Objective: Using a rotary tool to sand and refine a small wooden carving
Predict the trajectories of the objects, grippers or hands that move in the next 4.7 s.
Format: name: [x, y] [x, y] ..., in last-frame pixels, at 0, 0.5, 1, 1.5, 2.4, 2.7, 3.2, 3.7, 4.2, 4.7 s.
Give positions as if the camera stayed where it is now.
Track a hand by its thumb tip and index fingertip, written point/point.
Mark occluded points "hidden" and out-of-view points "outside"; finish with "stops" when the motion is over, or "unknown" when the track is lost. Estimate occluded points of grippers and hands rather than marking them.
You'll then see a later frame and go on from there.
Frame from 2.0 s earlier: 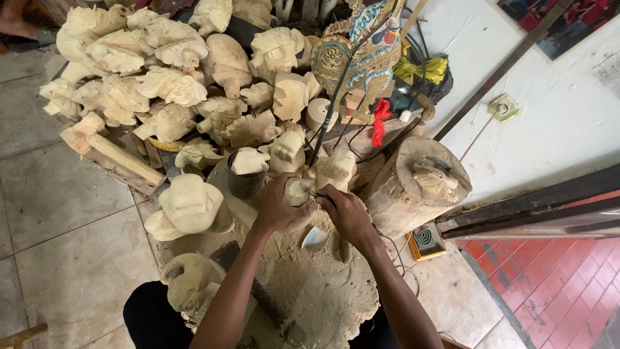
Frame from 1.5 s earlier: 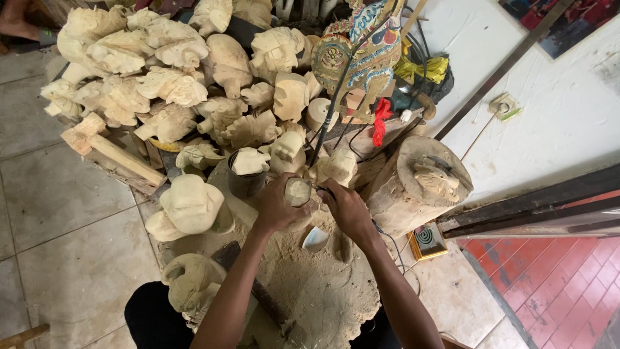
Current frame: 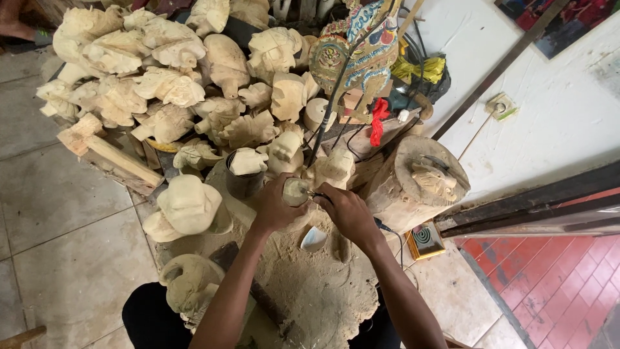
right hand: [317, 202]/[319, 199] [316, 199]/[317, 197] [318, 199]/[317, 195] [318, 201]/[318, 197] [313, 202]/[315, 199] [313, 202]/[314, 199] [310, 201]/[312, 197] [307, 196]/[309, 195] [306, 193]/[307, 191] [309, 192]/[307, 188]

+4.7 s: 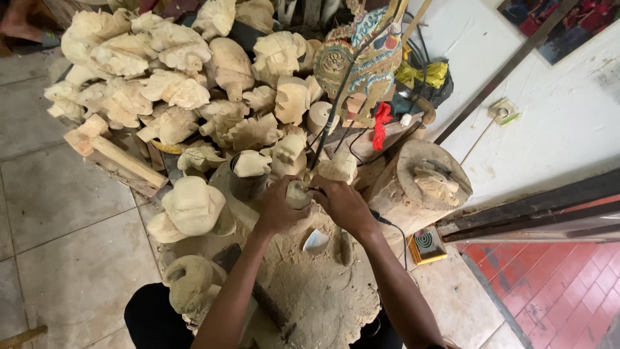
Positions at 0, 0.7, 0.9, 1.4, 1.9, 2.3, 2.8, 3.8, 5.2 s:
black corded rotary tool: [324, 194] [327, 192] [330, 193] [329, 194] [327, 193] [331, 194] [338, 197] [334, 206] [328, 205]
left hand: [314, 205]/[301, 181] [313, 206]/[300, 181] [313, 207]/[301, 182] [313, 209]/[300, 183] [313, 207]/[301, 181] [313, 206]/[301, 181] [310, 210]/[301, 183] [295, 216]/[294, 183] [299, 212]/[289, 175]
right hand: [311, 194]/[309, 190] [315, 191]/[314, 189] [317, 195]/[317, 192] [318, 193]/[318, 191] [317, 193]/[318, 190] [321, 193]/[319, 188] [326, 199]/[322, 190] [325, 204]/[324, 191] [317, 203]/[316, 194]

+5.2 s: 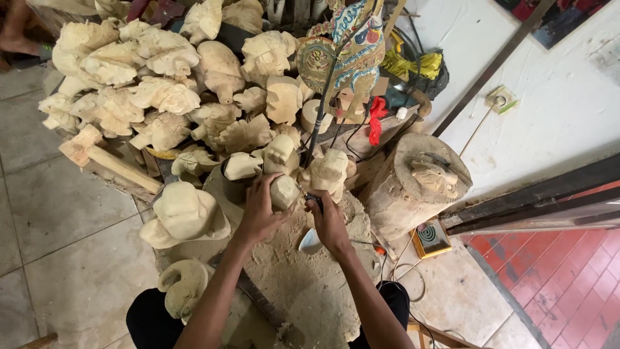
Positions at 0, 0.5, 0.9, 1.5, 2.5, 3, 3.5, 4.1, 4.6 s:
left hand: [292, 212]/[279, 175] [297, 200]/[281, 172] stops
right hand: [308, 202]/[306, 194] [307, 203]/[306, 203] [306, 202]/[303, 199] [305, 202]/[304, 202] stops

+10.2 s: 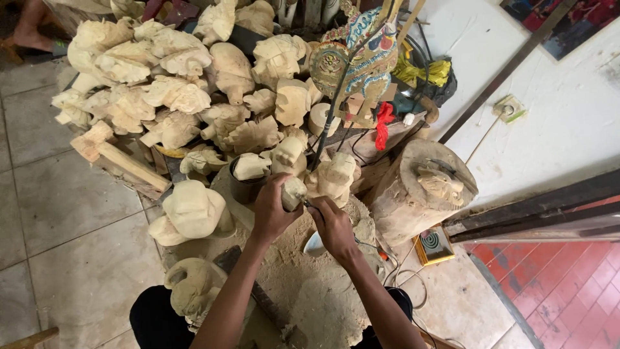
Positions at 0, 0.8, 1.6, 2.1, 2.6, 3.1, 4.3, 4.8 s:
black corded rotary tool: [317, 210] [317, 209] [323, 208] [322, 209] [321, 212] [324, 203] stops
right hand: [308, 209]/[307, 206] [309, 208]/[308, 204] [314, 203]/[313, 200] [314, 204]/[313, 202] [309, 209]/[311, 208] [315, 200]/[316, 198] stops

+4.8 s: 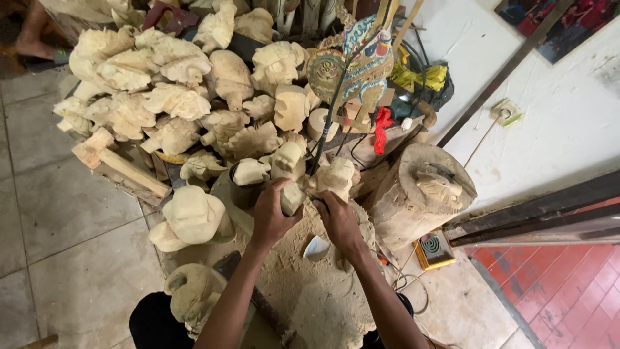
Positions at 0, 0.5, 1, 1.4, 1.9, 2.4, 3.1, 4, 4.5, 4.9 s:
black corded rotary tool: [323, 204] [321, 205] [321, 208] [319, 213] [318, 218] [319, 216] [319, 218] [320, 216] [323, 206] [324, 201]

